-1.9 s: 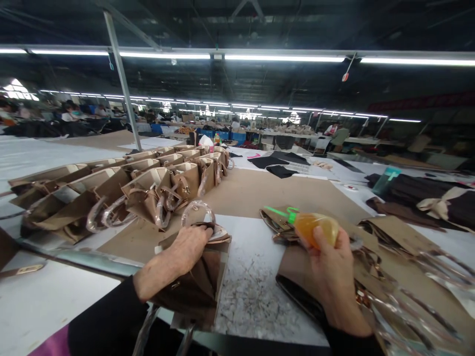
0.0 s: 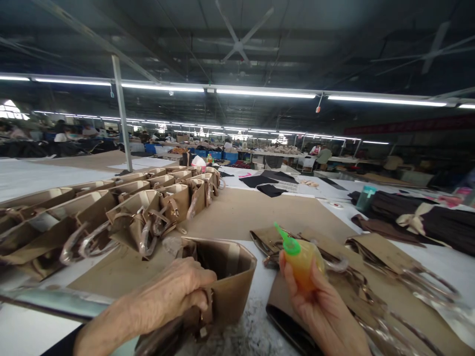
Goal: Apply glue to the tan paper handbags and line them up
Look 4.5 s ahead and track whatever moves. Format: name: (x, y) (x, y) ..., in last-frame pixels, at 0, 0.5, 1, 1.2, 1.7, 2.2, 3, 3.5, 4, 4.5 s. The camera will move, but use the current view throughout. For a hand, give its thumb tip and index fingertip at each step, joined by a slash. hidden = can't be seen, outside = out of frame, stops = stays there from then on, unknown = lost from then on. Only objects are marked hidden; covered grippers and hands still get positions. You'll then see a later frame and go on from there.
glue bottle with green nozzle: (303, 263) (238, 234) (239, 233) (238, 232) (241, 232) (246, 230) (254, 233) (290, 252) (281, 259) (278, 262)
tan handbag with wrapped handles: (209, 295) (201, 301) (206, 295) (206, 297) (204, 296) (208, 283) (195, 289) (182, 295) (182, 308) (183, 311)
left hand: (205, 296)/(203, 308) (199, 272)/(194, 282) (209, 253)/(189, 254) (199, 265)/(184, 258) (187, 258)/(192, 252) (196, 244)/(192, 240) unknown
right hand: (306, 255)/(302, 249) (240, 229)/(237, 223) (242, 227)/(241, 222) (242, 226)/(242, 221) (244, 226)/(242, 220) (247, 225)/(245, 220) (253, 226)/(257, 222) (292, 250)/(296, 235) (282, 260)/(290, 241) (283, 266)/(288, 248)

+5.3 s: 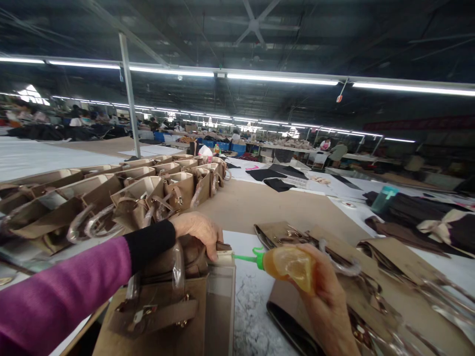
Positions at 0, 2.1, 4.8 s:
glue bottle with green nozzle: (288, 266) (284, 344) (246, 290)
tan handbag with wrapped handles: (177, 307) (168, 336) (144, 296)
left hand: (213, 262)/(219, 260) (211, 264)/(214, 263) (190, 273)/(195, 274)
right hand: (292, 271)/(296, 251) (285, 342)/(289, 311) (246, 289)/(254, 273)

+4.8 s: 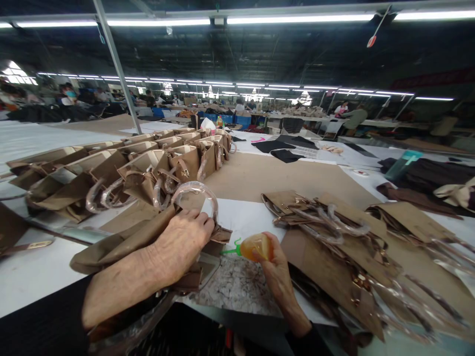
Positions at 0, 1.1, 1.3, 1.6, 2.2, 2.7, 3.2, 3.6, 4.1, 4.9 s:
glue bottle with green nozzle: (255, 248) (257, 266) (256, 269) (256, 279) (251, 295) (255, 296) (257, 300) (254, 315) (255, 291) (259, 278)
tan handbag with wrapped handles: (160, 253) (151, 276) (150, 277) (151, 277) (150, 277) (151, 278) (152, 277) (151, 276) (150, 273) (150, 270)
left hand: (201, 234)/(206, 236) (182, 268)/(200, 251) (183, 267)/(200, 251) (183, 268)/(200, 251) (185, 268)/(198, 254) (185, 266)/(198, 250) (189, 264)/(199, 250) (191, 262)/(200, 248) (192, 260)/(200, 245) (193, 257)/(202, 244)
right hand: (255, 247)/(262, 235) (259, 261)/(264, 255) (258, 266)/(263, 258) (258, 273)/(261, 265) (253, 292)/(256, 277) (258, 289)/(260, 275) (259, 293)/(259, 282) (258, 310)/(261, 293) (257, 289)/(262, 276) (260, 273)/(267, 268)

